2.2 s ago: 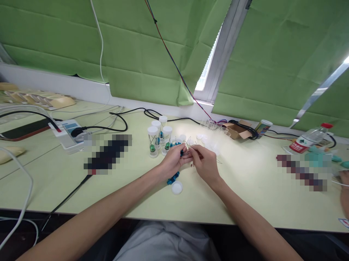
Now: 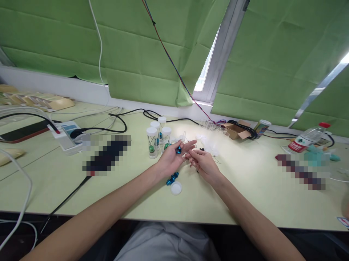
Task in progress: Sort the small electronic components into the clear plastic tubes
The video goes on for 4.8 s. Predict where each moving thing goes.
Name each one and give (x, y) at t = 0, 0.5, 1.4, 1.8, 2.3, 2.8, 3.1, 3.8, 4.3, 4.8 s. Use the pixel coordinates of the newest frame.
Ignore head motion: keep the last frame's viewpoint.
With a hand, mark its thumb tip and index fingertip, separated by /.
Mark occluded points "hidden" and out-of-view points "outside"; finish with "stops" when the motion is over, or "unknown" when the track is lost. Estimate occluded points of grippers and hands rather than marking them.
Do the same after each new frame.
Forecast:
shiny blue component with wire leads: (178, 150) (178, 151) (182, 150) (184, 150) (184, 149) (185, 152) stops
left hand: (183, 141)/(180, 149) (182, 141)/(180, 148) (187, 146)/(185, 157) (192, 152)/(192, 150) (193, 148)/(194, 149) (196, 154)/(193, 157) (195, 155)/(192, 157) (191, 153)/(189, 153) stops
right hand: (188, 149)/(188, 153) (191, 148)/(192, 151) (196, 143)/(197, 145) (198, 142)/(198, 145) (198, 142)/(198, 146) (198, 142)/(199, 146) (199, 142)/(199, 146) (194, 145)/(195, 150) (194, 145)/(195, 151) (194, 146)/(193, 152)

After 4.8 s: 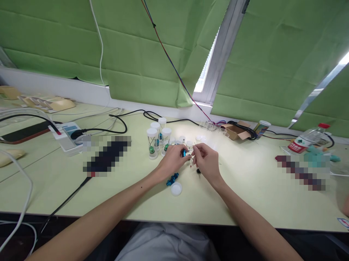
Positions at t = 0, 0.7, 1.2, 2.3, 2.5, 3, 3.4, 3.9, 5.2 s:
left hand: (191, 155)/(189, 155) (192, 153)/(190, 154) (192, 154)/(190, 154) (193, 154)/(191, 155) (193, 155)/(191, 156) (194, 158)/(192, 157) (195, 157)/(191, 157) (186, 160)/(192, 162) (194, 158)/(192, 155)
right hand: (194, 146)/(193, 152) (193, 145)/(195, 147) (193, 144)/(198, 153) (196, 143)/(194, 148) (195, 143)/(196, 151) (198, 140)/(195, 151) (203, 142)/(203, 146) (186, 157)/(183, 157) (202, 144)/(203, 150)

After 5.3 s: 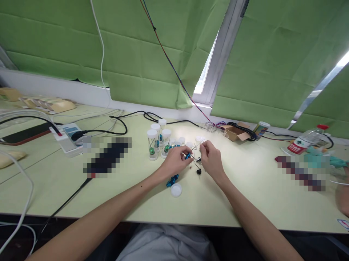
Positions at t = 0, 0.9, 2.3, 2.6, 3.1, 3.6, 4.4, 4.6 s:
left hand: (194, 159)/(192, 156) (194, 159)/(192, 157) (193, 157)/(194, 153) (189, 153)/(190, 149) (189, 152)/(189, 150) (191, 154)/(192, 153) stops
right hand: (201, 145)/(202, 152) (201, 147)/(202, 153) (201, 144)/(197, 142) (197, 146)/(194, 147) (193, 150)/(191, 153) (191, 149)/(190, 155) (193, 148)/(192, 151) (192, 149)/(191, 154)

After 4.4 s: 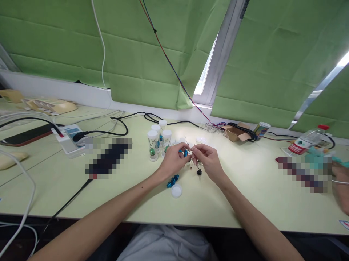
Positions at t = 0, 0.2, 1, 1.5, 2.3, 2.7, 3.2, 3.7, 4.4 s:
left hand: (192, 155)/(190, 151) (193, 156)/(191, 153) (193, 155)/(192, 152) (193, 155)/(192, 152) (193, 155)/(190, 153) (193, 157)/(192, 157) stops
right hand: (193, 148)/(192, 152) (192, 149)/(192, 155) (196, 145)/(196, 149) stops

